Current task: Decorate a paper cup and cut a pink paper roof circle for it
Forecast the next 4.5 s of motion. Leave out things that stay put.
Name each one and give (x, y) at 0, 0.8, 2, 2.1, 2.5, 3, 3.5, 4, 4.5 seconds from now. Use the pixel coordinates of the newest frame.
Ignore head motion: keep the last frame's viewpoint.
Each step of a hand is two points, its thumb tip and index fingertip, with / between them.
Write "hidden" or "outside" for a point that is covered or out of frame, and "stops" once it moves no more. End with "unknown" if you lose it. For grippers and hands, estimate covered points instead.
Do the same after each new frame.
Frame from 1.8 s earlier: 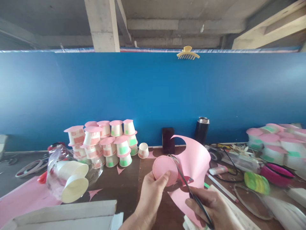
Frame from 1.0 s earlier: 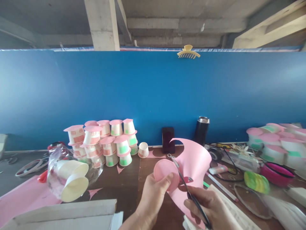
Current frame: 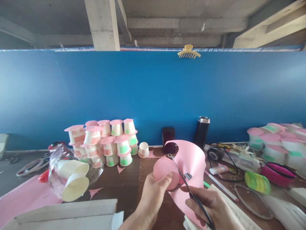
pink paper sheet with cut edges: (192, 168) (190, 167) (190, 168) (190, 168) (189, 170) (186, 176) (186, 174) (187, 173) (185, 176)
left hand: (173, 170)/(176, 171) (170, 169)/(175, 170) (172, 170)/(174, 174) (173, 171)/(174, 174) (169, 170)/(173, 176) stops

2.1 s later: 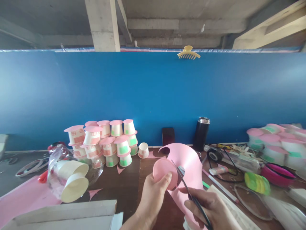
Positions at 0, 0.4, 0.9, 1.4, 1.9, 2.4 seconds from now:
pink paper sheet with cut edges: (190, 169) (189, 170) (186, 176) (186, 175) (186, 174) (184, 177)

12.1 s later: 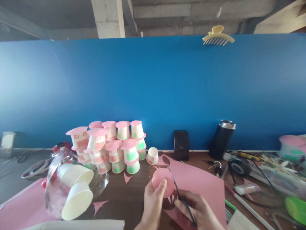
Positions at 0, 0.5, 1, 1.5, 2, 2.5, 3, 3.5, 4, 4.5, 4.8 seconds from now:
right hand: (174, 199)/(169, 201) (173, 198)/(169, 199) (173, 199)/(171, 205) (173, 203)/(170, 205) (174, 202)/(168, 201) (175, 202)/(170, 202) (175, 200)/(173, 207) (175, 201)/(171, 203) (173, 202)/(170, 203) (173, 203)/(171, 203) (173, 205)/(171, 204)

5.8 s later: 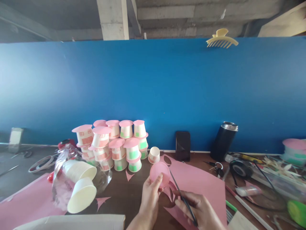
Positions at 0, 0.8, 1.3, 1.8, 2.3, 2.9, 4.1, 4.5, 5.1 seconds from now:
left hand: (161, 173)/(162, 176) (159, 172)/(161, 174) (163, 174)/(164, 180) (165, 176)/(166, 181) (165, 175)/(165, 183) stops

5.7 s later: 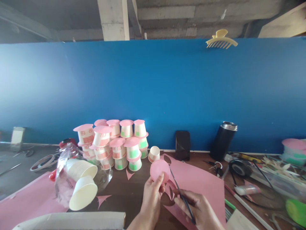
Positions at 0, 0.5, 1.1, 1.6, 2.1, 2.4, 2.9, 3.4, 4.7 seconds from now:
left hand: (162, 172)/(163, 179) (165, 173)/(165, 181) (166, 174)/(166, 178) (164, 173)/(164, 180) (163, 173)/(163, 180) (163, 172)/(163, 179) (166, 174)/(166, 181) (166, 174)/(166, 182) (169, 175)/(170, 181)
right hand: (173, 202)/(171, 201) (173, 200)/(170, 196) (174, 202)/(171, 196) (173, 200)/(170, 197) (174, 202)/(171, 199) (173, 202)/(171, 198) (174, 202)/(169, 194) (174, 202)/(169, 195) (174, 201)/(169, 191)

